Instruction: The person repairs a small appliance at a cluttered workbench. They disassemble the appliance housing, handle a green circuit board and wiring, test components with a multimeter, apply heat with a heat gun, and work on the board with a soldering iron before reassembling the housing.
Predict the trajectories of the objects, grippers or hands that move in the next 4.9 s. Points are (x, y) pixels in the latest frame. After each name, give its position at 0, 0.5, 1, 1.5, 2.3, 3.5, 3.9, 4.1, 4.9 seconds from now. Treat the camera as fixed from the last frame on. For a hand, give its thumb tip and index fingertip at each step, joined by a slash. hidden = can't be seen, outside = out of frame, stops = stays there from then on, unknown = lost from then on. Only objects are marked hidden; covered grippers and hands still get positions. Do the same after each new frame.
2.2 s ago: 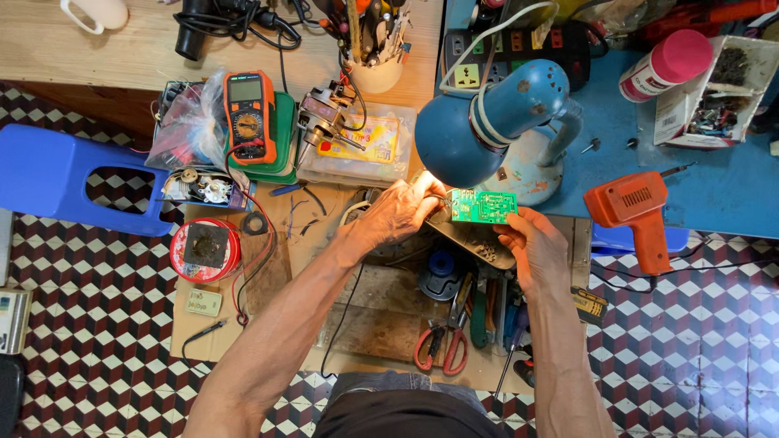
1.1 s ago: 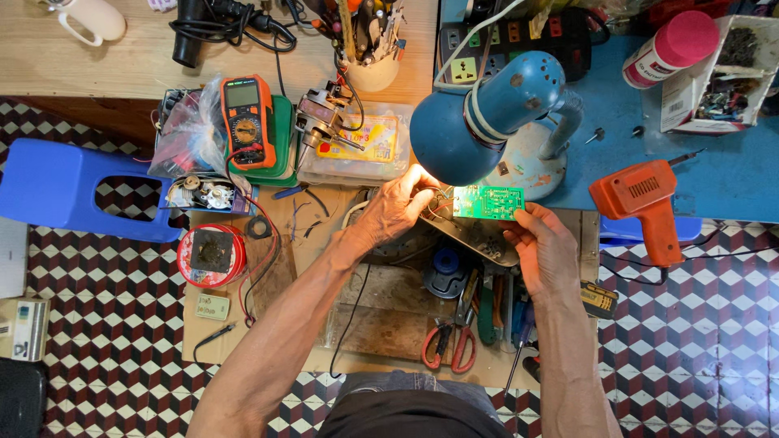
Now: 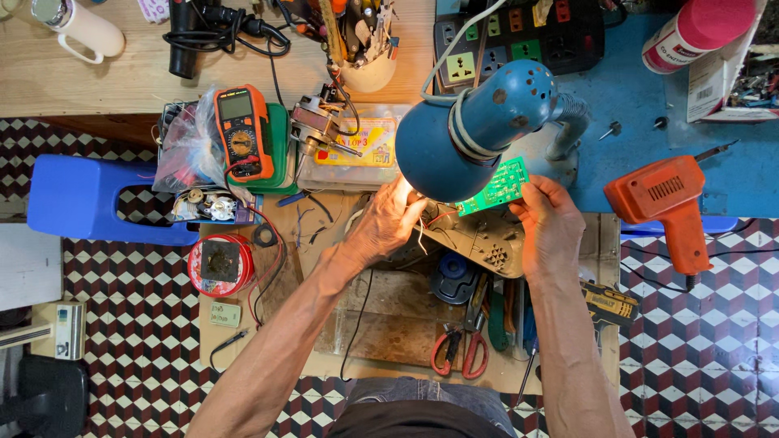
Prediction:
green circuit board: (493, 189) (490, 188) (497, 183) (458, 211) (452, 220) (437, 244) (437, 237) (433, 239) (425, 278)
beige appliance housing: (477, 243) (487, 230) (503, 228) (472, 264) (459, 282) (422, 321) (425, 318) (423, 318) (420, 339)
black capacitor with red wires: hidden hidden hidden (438, 254) (438, 254) (417, 295) (416, 291) (413, 292) (451, 333)
left hand: (422, 200)/(424, 173) (434, 196)/(441, 182) (461, 195)/(468, 178) (434, 216)/(436, 201) (421, 231)/(419, 215) (378, 268)/(378, 252) (375, 261)/(374, 245) (372, 263)/(371, 248) (367, 299)/(370, 290)
right hand: (527, 186)/(527, 177) (530, 167)/(527, 158) (541, 152)/(535, 144) (504, 175)/(497, 167) (499, 186)/(491, 181) (419, 309)/(420, 300) (428, 301)/(427, 295) (440, 301)/(438, 291) (473, 387)/(474, 375)

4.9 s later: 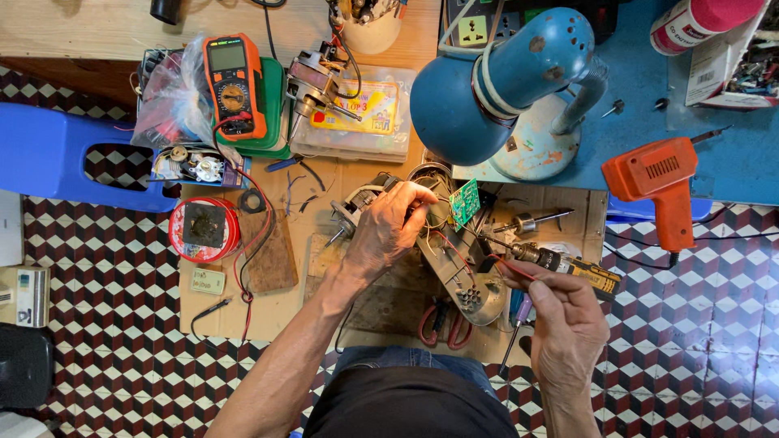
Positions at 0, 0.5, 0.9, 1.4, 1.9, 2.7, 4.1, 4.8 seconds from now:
beige appliance housing: (455, 264) (464, 267) (468, 266) (457, 270) (455, 263) (455, 263) (441, 285) (434, 305)
black capacitor with red wires: (482, 262) (499, 257) (441, 277) (435, 283) (415, 266) (432, 237) (386, 307) (394, 384)
left hand: (423, 206)/(428, 196) (427, 215)/(435, 207) (434, 222)/(447, 207) (416, 226)/(427, 209) (392, 256)/(404, 267) (422, 219)/(435, 222) (369, 300)/(391, 297) (377, 422)/(398, 381)
right hand: (538, 286)/(538, 276) (573, 294)/(568, 283) (496, 303)/(490, 296) (473, 329)/(470, 319) (403, 322)/(398, 311) (455, 316)/(450, 308) (459, 278)/(458, 269) (449, 326)/(440, 309)

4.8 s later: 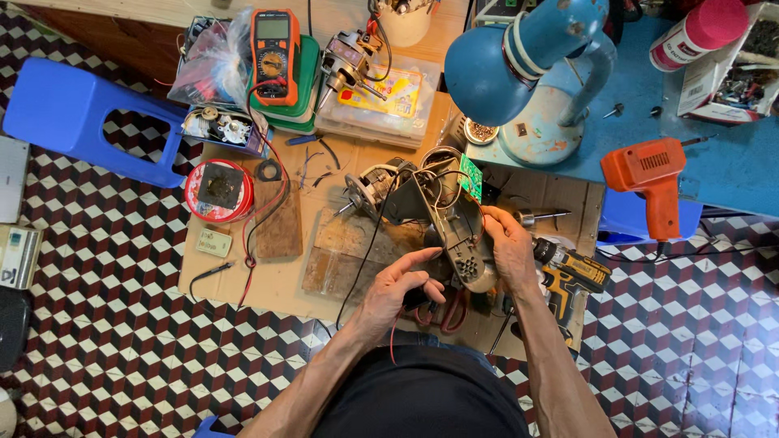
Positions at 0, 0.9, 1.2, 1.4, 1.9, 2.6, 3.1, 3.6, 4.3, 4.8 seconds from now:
beige appliance housing: (458, 232) (464, 217) stops
black capacitor with red wires: (416, 296) (443, 301) (429, 302) (419, 300) hidden hidden hidden hidden hidden (338, 223)
red-handled scissors: (446, 307) (446, 307) (446, 307) (446, 307) (449, 296) (486, 383) (460, 278) (449, 249) (438, 250) (430, 283)
left hand: (423, 273)/(439, 251) (446, 271)/(451, 252) (443, 252)/(457, 247) (441, 255)/(449, 254) (434, 251)/(439, 254) (411, 236)/(414, 235) (410, 218)/(413, 218) (413, 210)/(413, 210) (416, 215)/(413, 209) (346, 174)/(355, 177)
right hand: (485, 215)/(476, 207) (466, 255)/(456, 250) (531, 270)/(519, 260) (549, 307)/(536, 312) (442, 302)/(472, 292) (467, 405)/(469, 393) (435, 291)/(431, 309) (431, 256)/(441, 283) (427, 263)/(432, 281) (408, 300)/(440, 289)

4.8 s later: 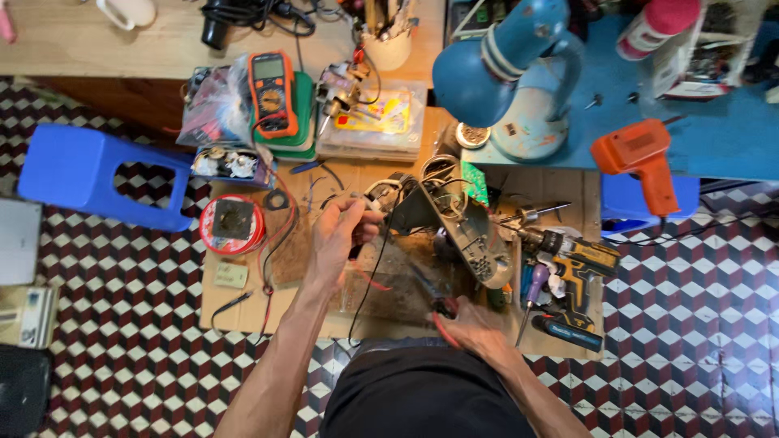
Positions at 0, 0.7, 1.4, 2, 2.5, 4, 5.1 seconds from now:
green circuit board: (475, 183) (475, 183) (475, 183) (475, 183) (475, 183) (486, 197) (481, 188)
beige appliance housing: (465, 232) (465, 232) (465, 232) (465, 232) (465, 232) (472, 222) (476, 219)
black capacitor with red wires: (355, 249) (389, 260) (409, 240) (429, 221) hidden hidden (430, 232)
red-handled scissors: (441, 302) (448, 282) stops
left hand: (358, 203)/(366, 205) (320, 219)/(334, 218) (410, 258)/(415, 246) (471, 144)/(482, 144) (506, 199)/(499, 196) (432, 190)/(434, 194) (450, 152)/(459, 165)
right hand: (426, 317)/(454, 303) (389, 268)/(382, 256) (409, 265)/(403, 268) (511, 206)/(510, 205) (492, 241)/(489, 236) (505, 140)/(490, 144) (500, 145)/(485, 144)

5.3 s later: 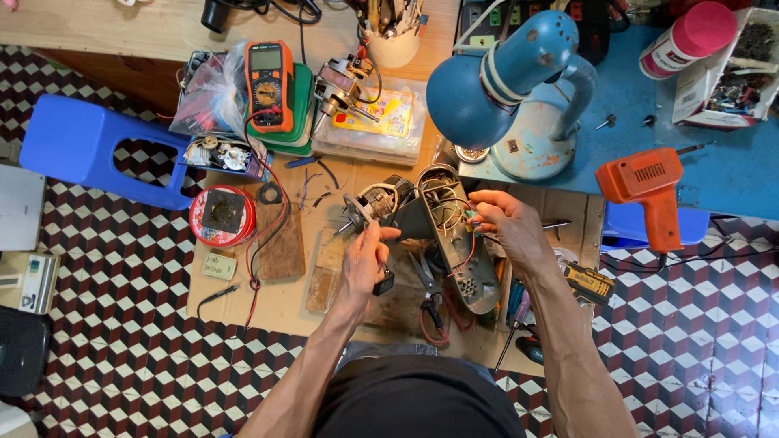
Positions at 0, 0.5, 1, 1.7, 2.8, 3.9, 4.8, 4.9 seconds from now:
black capacitor with red wires: (383, 282) (375, 279) (368, 276) (385, 272) stops
left hand: (372, 225)/(397, 235) (370, 257)/(389, 260) (359, 286)/(350, 258) (368, 349)/(379, 348) (459, 383)/(458, 368) (406, 260)/(409, 250) (422, 203)/(421, 192) (426, 200)/(428, 185)
right hand: (481, 205)/(470, 197) (514, 270)/(510, 256) (451, 339)/(448, 329) (466, 374)/(454, 360) (506, 407)/(489, 393) (481, 350)/(466, 340) (478, 211)/(476, 200) (485, 211)/(483, 199)

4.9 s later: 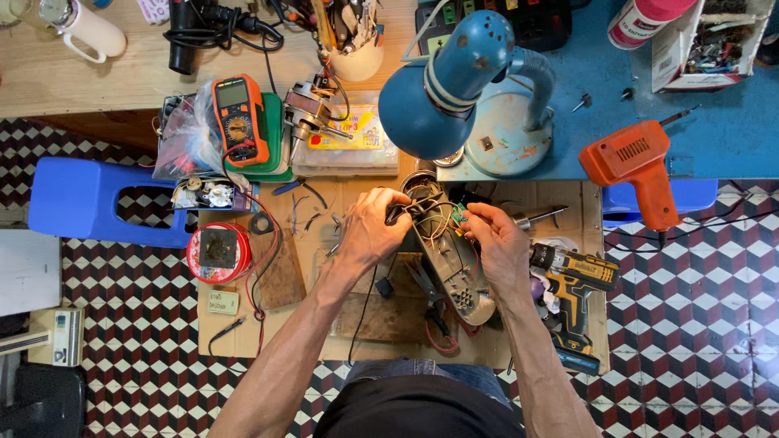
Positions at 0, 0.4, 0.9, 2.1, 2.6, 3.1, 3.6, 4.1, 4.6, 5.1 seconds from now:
green circuit board: (458, 218) (461, 215) (442, 221) (433, 226) stops
orange soldering gun: (631, 159) (631, 159) (631, 159) (631, 159) (544, 323) (509, 303) (500, 299) stops
left hand: (406, 217)/(405, 200) (454, 217)/(460, 208) (433, 243)/(426, 232) (400, 243)/(397, 231) (400, 246)/(394, 236) (397, 248)/(392, 237) stops
right hand: (471, 218)/(468, 206) (479, 217)/(476, 203) (467, 226)/(467, 216) (632, 181)/(655, 155) (490, 320)/(498, 302) (464, 314)/(472, 291) (454, 309)/(459, 290) (449, 305)/(460, 275) stops

